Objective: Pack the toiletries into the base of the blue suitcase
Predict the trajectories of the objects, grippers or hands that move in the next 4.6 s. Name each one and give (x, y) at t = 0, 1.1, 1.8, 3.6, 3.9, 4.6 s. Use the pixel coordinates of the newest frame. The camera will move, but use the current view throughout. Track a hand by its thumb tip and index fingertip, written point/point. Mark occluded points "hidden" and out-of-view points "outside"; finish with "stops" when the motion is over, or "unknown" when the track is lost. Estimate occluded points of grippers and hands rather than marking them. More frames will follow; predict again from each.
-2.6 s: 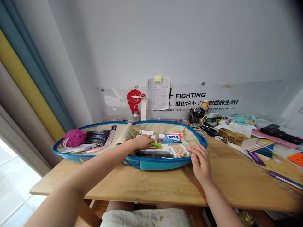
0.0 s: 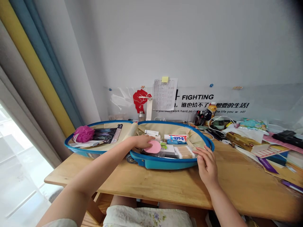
magenta bath loofah: (83, 134) hidden (144, 114) (184, 137) stops
white packet: (88, 144) (88, 144) (88, 144) hidden hidden (173, 134)

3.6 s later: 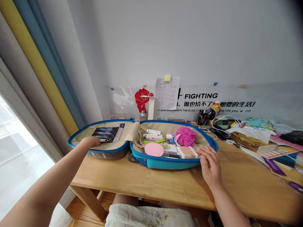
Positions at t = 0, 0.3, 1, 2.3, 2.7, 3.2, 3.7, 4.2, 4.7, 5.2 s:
white packet: hidden hidden (176, 133) (170, 137) stops
dark toothbrush multipack: (108, 134) (108, 134) (108, 134) hidden (111, 123) (153, 135) (153, 140) stops
right hand: (202, 156)/(196, 152) (202, 156)/(196, 153) (202, 156)/(196, 153) (202, 156)/(196, 152) (203, 156)/(196, 152) (202, 157)/(196, 152) (202, 156)/(196, 152) (202, 156)/(196, 152) (201, 157)/(196, 152) (201, 146)/(198, 144)

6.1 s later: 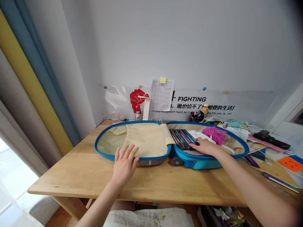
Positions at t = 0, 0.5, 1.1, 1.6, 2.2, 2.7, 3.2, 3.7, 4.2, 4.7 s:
white packet: (199, 136) (199, 136) (199, 136) (199, 136) (199, 136) (195, 134) (192, 133) (166, 118) (118, 147) (120, 150)
dark toothbrush multipack: (185, 139) (189, 134) (130, 135) (127, 136) stops
left hand: (136, 157)/(138, 148) (121, 156)/(121, 146) (121, 156)/(121, 146) (120, 157)/(121, 146) (120, 156)/(121, 146) (120, 155)/(121, 146) (120, 155)/(121, 146) (121, 155)/(119, 143) (121, 155)/(115, 143) (121, 156)/(119, 144)
right hand: (189, 143)/(195, 139) (195, 132)/(199, 125) (139, 133)/(134, 126) (135, 135)/(131, 130) (141, 127)/(140, 125) unknown

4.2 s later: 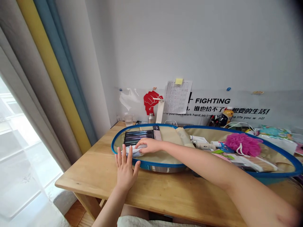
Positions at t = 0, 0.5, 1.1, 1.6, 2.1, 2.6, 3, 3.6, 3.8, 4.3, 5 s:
magenta bath loofah: (244, 144) (244, 144) (244, 144) (244, 144) (244, 144) (244, 144) (244, 144) (244, 144) (244, 144) (238, 143) (137, 130)
pink oval sponge: (222, 158) (222, 158) (222, 158) (221, 161) (220, 160) (177, 141) (157, 155) stops
white packet: (134, 151) (137, 154) (141, 152) stops
right hand: (141, 152)/(135, 149) (130, 158)/(127, 159) (182, 133)/(178, 132) (231, 168)/(212, 155) (226, 168)/(210, 153) (182, 149)/(175, 139) (162, 162)/(156, 155) (190, 137)/(186, 135) (212, 151)/(207, 148) (231, 145)/(233, 137) (140, 128)/(141, 123)

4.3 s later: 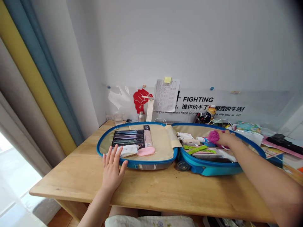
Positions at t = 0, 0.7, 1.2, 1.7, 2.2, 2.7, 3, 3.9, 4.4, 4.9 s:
magenta bath loofah: (217, 137) (123, 128) (108, 142) (111, 141) stops
slim lime-green razor: (197, 149) (197, 149) (197, 149) (197, 149) (196, 151) (195, 147) (180, 132) (146, 147) stops
right hand: (212, 139)/(214, 132) (128, 126)/(129, 121) (115, 141)/(111, 139) (172, 128)/(169, 128) (199, 153)/(194, 150) (197, 148)/(197, 149) (180, 133)/(175, 131) (153, 144)/(147, 144) (193, 143)/(191, 142) (199, 149)/(197, 147)

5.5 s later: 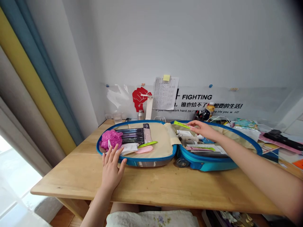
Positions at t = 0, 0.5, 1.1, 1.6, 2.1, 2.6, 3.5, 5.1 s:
slim lime-green razor: (183, 125) (145, 144) (144, 145) (146, 145) stops
slim pink razor: (196, 148) (196, 148) (196, 148) (196, 148) (195, 147) (161, 134) (145, 149) (144, 149)
right hand: (188, 128)/(185, 127) (152, 143)/(149, 143) (149, 143)/(146, 144) (197, 146)/(193, 143) (201, 150)/(201, 148) (169, 135)/(165, 134) (150, 146)/(144, 149) (192, 141)/(189, 136)

